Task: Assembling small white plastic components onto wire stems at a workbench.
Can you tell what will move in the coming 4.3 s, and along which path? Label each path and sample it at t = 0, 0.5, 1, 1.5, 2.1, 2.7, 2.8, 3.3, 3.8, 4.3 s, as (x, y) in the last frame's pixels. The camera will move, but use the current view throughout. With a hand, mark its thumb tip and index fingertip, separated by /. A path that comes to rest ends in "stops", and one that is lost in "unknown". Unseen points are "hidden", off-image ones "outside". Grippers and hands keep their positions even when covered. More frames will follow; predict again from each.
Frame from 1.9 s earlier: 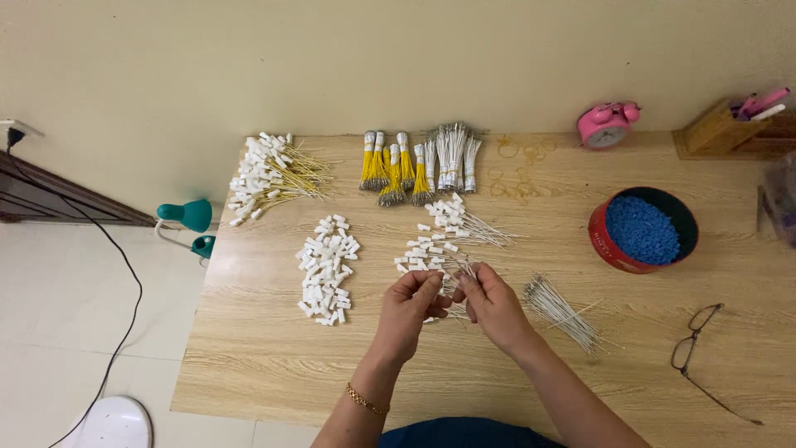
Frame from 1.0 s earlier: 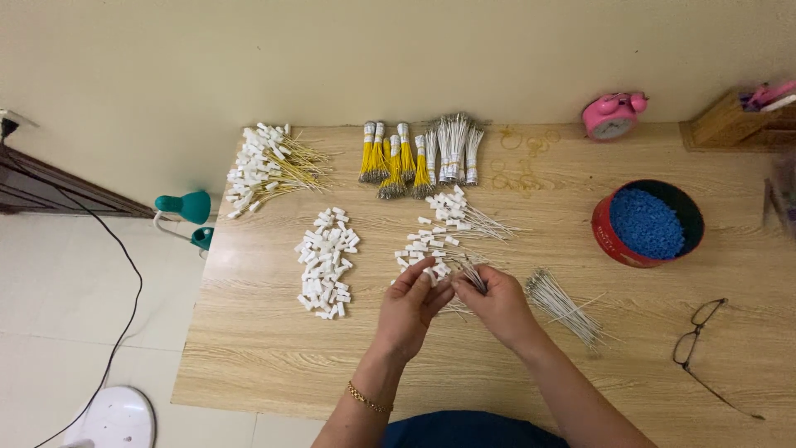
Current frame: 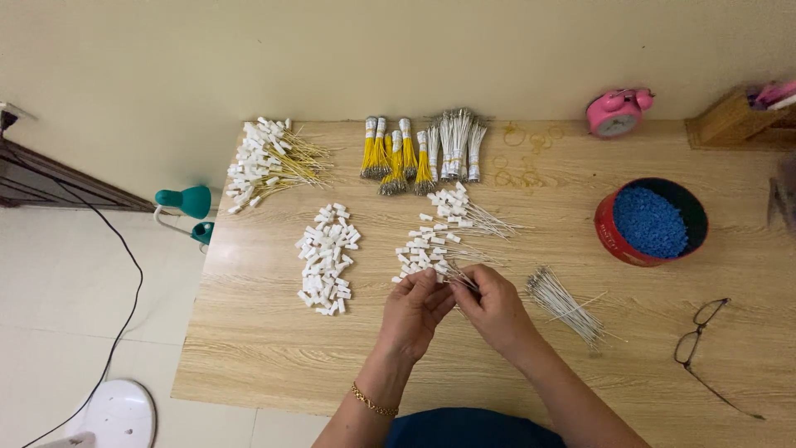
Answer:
left hand: (426, 272)/(435, 275) (434, 281)/(431, 277) (344, 279)/(338, 275) (411, 282)/(412, 274) (439, 285)/(444, 287) (423, 282)/(428, 276) (426, 284)/(430, 278) (426, 282)/(431, 280) (431, 283)/(434, 284) (349, 274)/(344, 266)
right hand: (453, 287)/(458, 281) (451, 293)/(455, 290) (468, 282)/(470, 267) (459, 288)/(457, 283) (455, 295)/(456, 283) (456, 296)/(462, 292) (453, 297)/(459, 292) stops

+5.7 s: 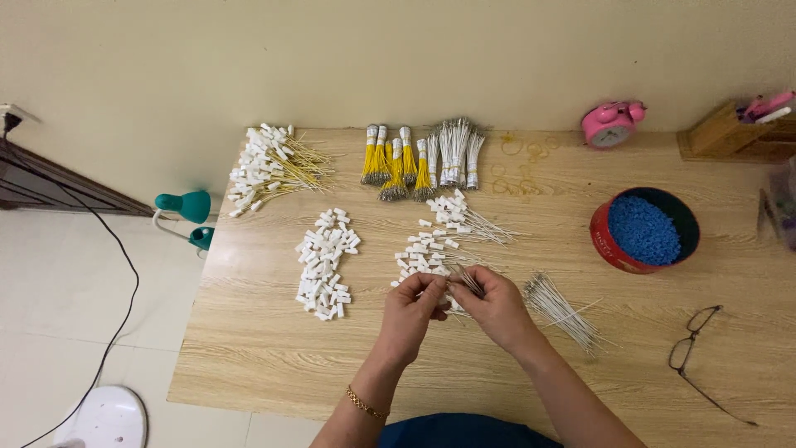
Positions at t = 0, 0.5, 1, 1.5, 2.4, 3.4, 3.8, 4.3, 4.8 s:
small bunch of white wire stems: (469, 281) (469, 284) (464, 283) (463, 279) (453, 285) (450, 293) (463, 277) (458, 292) (465, 288)
left hand: (440, 282)/(446, 285) (420, 275)/(424, 261) (419, 272)/(423, 269) (419, 273)/(425, 276) (422, 276)/(428, 281) (379, 290)/(360, 280) (346, 313)/(339, 306) (393, 288)/(400, 287) (428, 281)/(434, 279)
right hand: (453, 286)/(455, 289) (454, 287)/(456, 289) (451, 288)/(457, 290) (447, 286)/(455, 288) (447, 295)/(452, 283) (447, 302)/(449, 300) (462, 285)/(461, 283) (448, 298)/(447, 297) (450, 292)/(454, 291)

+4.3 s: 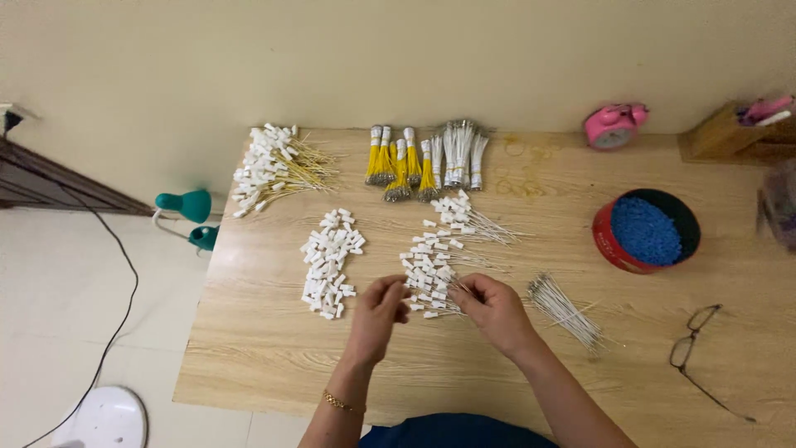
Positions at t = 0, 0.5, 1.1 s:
left hand: (396, 283)/(403, 282) (434, 276)/(440, 274) (428, 274)/(433, 276)
right hand: (453, 293)/(451, 293) (456, 287)/(460, 286) (442, 280)/(446, 277)

